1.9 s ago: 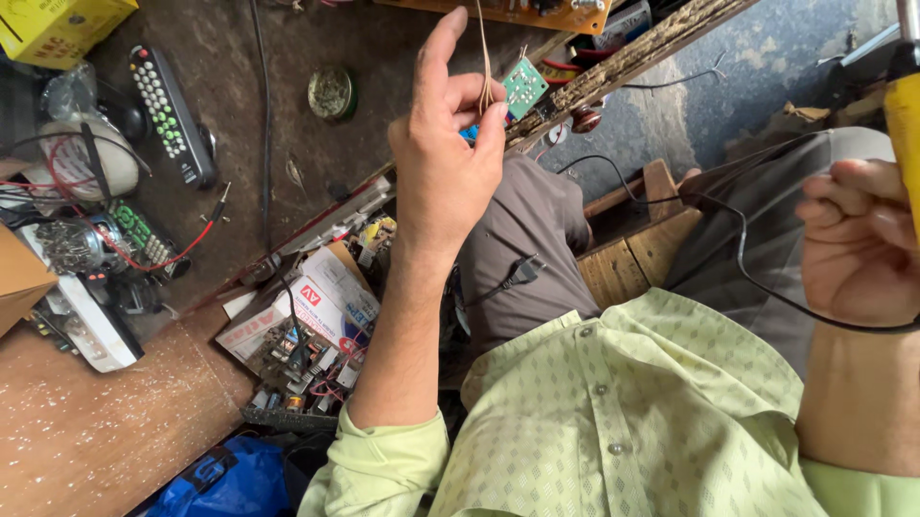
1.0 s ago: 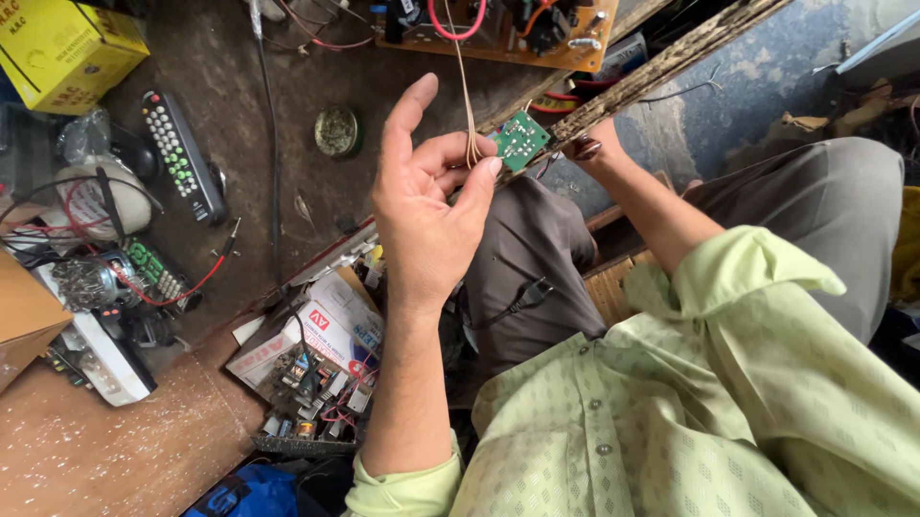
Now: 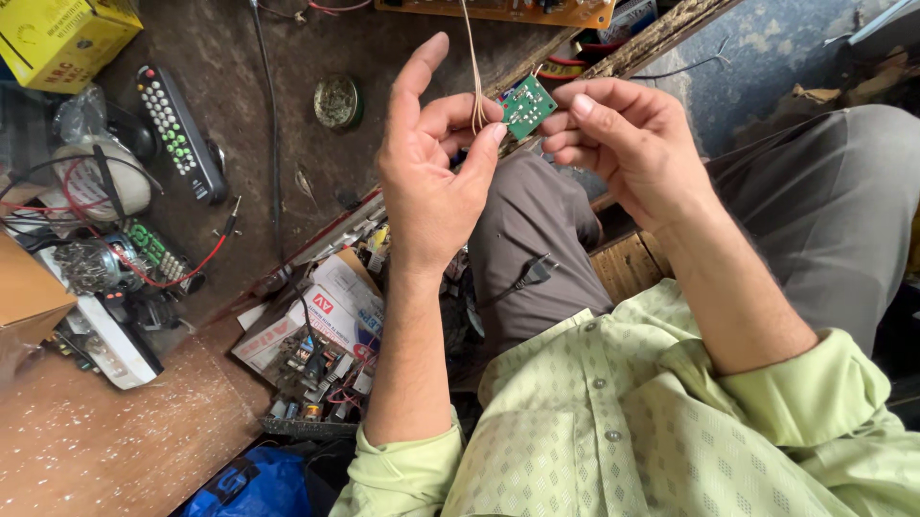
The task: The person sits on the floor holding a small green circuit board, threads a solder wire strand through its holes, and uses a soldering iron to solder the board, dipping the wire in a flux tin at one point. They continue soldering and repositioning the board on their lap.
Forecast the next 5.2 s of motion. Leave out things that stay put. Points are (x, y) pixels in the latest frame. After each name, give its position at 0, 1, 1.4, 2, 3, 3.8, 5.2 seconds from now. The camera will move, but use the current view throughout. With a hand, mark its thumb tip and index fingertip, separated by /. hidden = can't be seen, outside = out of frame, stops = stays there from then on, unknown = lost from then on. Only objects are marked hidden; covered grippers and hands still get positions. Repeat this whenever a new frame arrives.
small green circuit board: (528, 108) (517, 120) (529, 117) (527, 119) (524, 121) stops
left hand: (500, 127)/(438, 49) (488, 127)/(430, 63) (500, 124)/(439, 54) (497, 125)/(434, 56) (494, 125)/(431, 59) (491, 127)/(426, 59) (489, 133)/(425, 67)
right hand: (585, 107)/(565, 96) (543, 139)/(542, 82) (557, 135)/(548, 88) (554, 137)/(547, 92) (552, 133)/(542, 94) stops

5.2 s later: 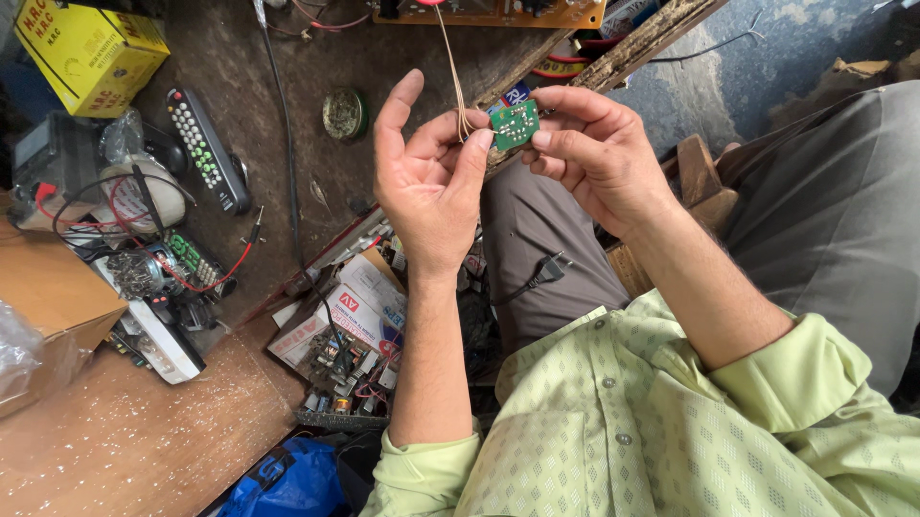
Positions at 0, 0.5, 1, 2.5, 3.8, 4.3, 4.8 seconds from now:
left hand: (480, 136)/(414, 74) (479, 141)/(414, 80) (479, 141)/(413, 82) (471, 143)/(403, 83) (472, 146)/(405, 88) (474, 145)/(409, 89) (476, 151)/(414, 95)

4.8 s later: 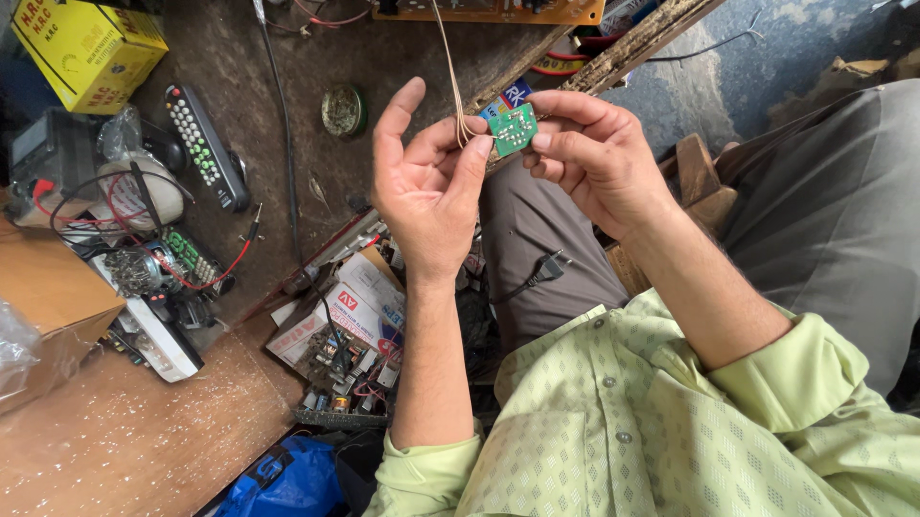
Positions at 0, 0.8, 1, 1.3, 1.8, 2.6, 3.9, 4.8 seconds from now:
small green circuit board: (513, 129) (520, 119) (518, 122) (516, 124) (512, 134) (467, 184) (491, 163) (461, 187)
thin beige wire: (454, 83) (466, 69) (467, 69) (465, 69) (461, 61) (448, 57) (451, 70) (435, 83)
left hand: (480, 141)/(417, 83) (477, 123)/(471, 85) (480, 122)/(477, 92) (480, 115)/(476, 95) (485, 122)/(473, 80) (469, 116)/(461, 79) (488, 121)/(479, 92) (459, 140)/(454, 116)
right hand: (547, 136)/(535, 102) (551, 129)/(544, 88) (550, 131)/(543, 89) (545, 132)/(539, 92) (536, 143)/(534, 109) (522, 137)/(567, 105) (528, 126)/(567, 87) (532, 112)/(581, 86)

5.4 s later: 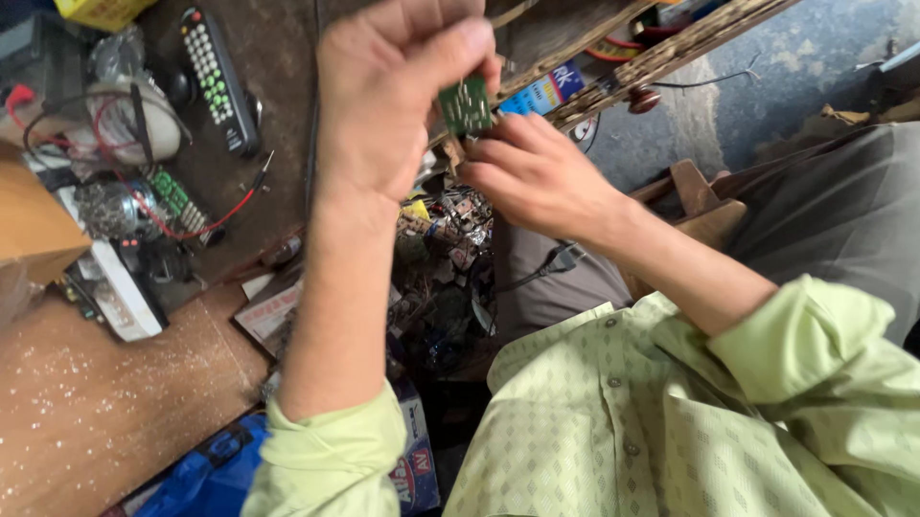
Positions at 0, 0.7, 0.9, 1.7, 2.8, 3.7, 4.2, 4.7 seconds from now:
small green circuit board: (466, 106) (471, 119) (502, 133) hidden (525, 146) (517, 133) (485, 135) (506, 132)
round flux tin: (462, 96) (550, 150) (642, 118) (606, 80) (601, 84) (589, 77) (501, 42) (501, 42)
thin beige wire: (519, 25) (518, 28) (501, 14) (519, 22) (511, 22) (479, 23) (464, 20) (468, 18)
left hand: (478, 36)/(477, 23) (485, 55)/(483, 28) (519, 68)/(520, 44) (542, 79)/(543, 72) (543, 83)/(539, 54) (510, 74)/(507, 59) (474, 83)/(477, 58) (487, 73)/(490, 66)
right hand: (485, 176)/(473, 167) (549, 184)/(590, 111) (614, 159)/(720, 79) (578, 133)/(708, 39) (580, 136)/(696, 48) (560, 117)/(644, 35) (638, 113)/(675, 109) (577, 83)/(587, 79)

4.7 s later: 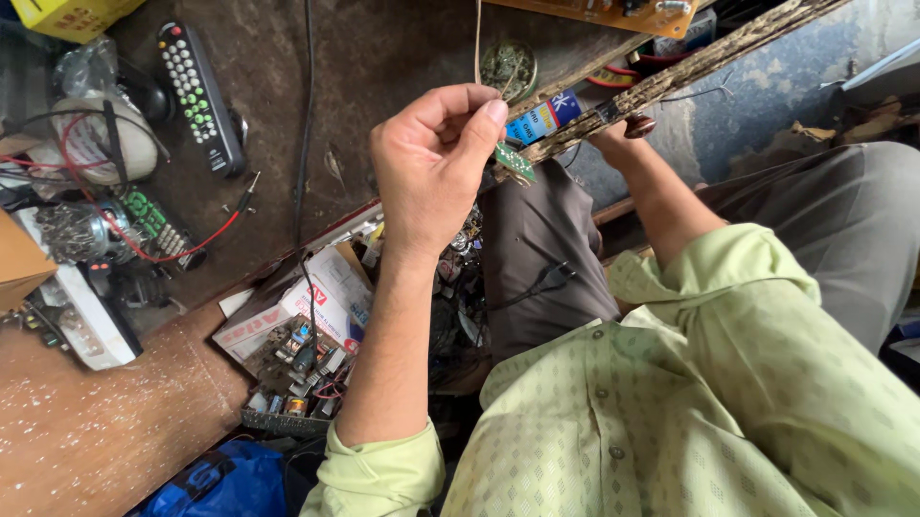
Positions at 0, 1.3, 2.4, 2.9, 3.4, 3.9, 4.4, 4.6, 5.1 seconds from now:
small green circuit board: (513, 162) (507, 188) (503, 193) (505, 194) (506, 193) (509, 194) (512, 193) (518, 187) (548, 164)
yellow soldering iron: hidden (741, 227) (693, 241) (681, 247) (681, 248) (685, 247) (692, 245) (732, 239) (767, 247)
thin beige wire: (477, 52) (486, 75) (478, 70) (483, 70) (484, 71) (484, 68) (487, 68) (490, 65) (507, 61)
left hand: (496, 105)/(498, 97) (514, 124)/(512, 120) (505, 123)/(506, 121) (510, 125)/(511, 123) (512, 124)/(512, 121) (515, 123)/(515, 121) (517, 123)/(517, 121) (521, 116)/(521, 112) (537, 116)/(536, 102)
right hand: (567, 102)/(576, 98) (787, 298)/(798, 237) (699, 263)/(712, 248) (690, 268)/(699, 256) (691, 271)/(701, 257) (694, 271)/(704, 260) (701, 273)/(716, 259) (737, 272)/(762, 257) (772, 273)/(797, 260)

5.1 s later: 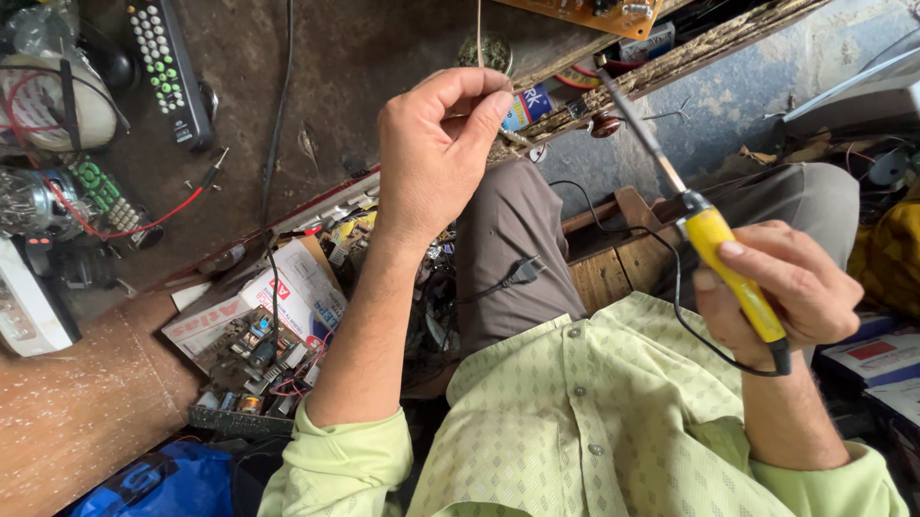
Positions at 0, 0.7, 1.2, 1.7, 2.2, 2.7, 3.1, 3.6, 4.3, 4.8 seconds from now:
yellow soldering iron: (704, 227) (649, 229) (648, 225) (646, 231) (645, 231) (689, 221) (664, 230) (658, 229) (659, 229) (689, 231)
thin beige wire: (479, 40) (491, 40) (491, 40) (489, 37) (487, 44) (495, 45) (498, 45) (501, 46) (502, 48) (498, 39)
left hand: (504, 94)/(504, 82) (512, 94)/(514, 93) (511, 96)/(513, 92) (511, 94)/(510, 90) (509, 98)/(509, 91) (517, 107)/(520, 97) (519, 104)/(522, 101) (521, 105)/(525, 105) (523, 104)/(526, 104) (525, 91)/(522, 90)
right hand: (708, 251)/(728, 238) (660, 253)/(671, 237) (657, 254)/(671, 233) (657, 259)/(673, 238) (656, 255)/(670, 239) (692, 250)/(713, 233) (670, 261)/(688, 238) (668, 257)/(684, 237) (667, 256)/(684, 237) (691, 261)/(712, 240)

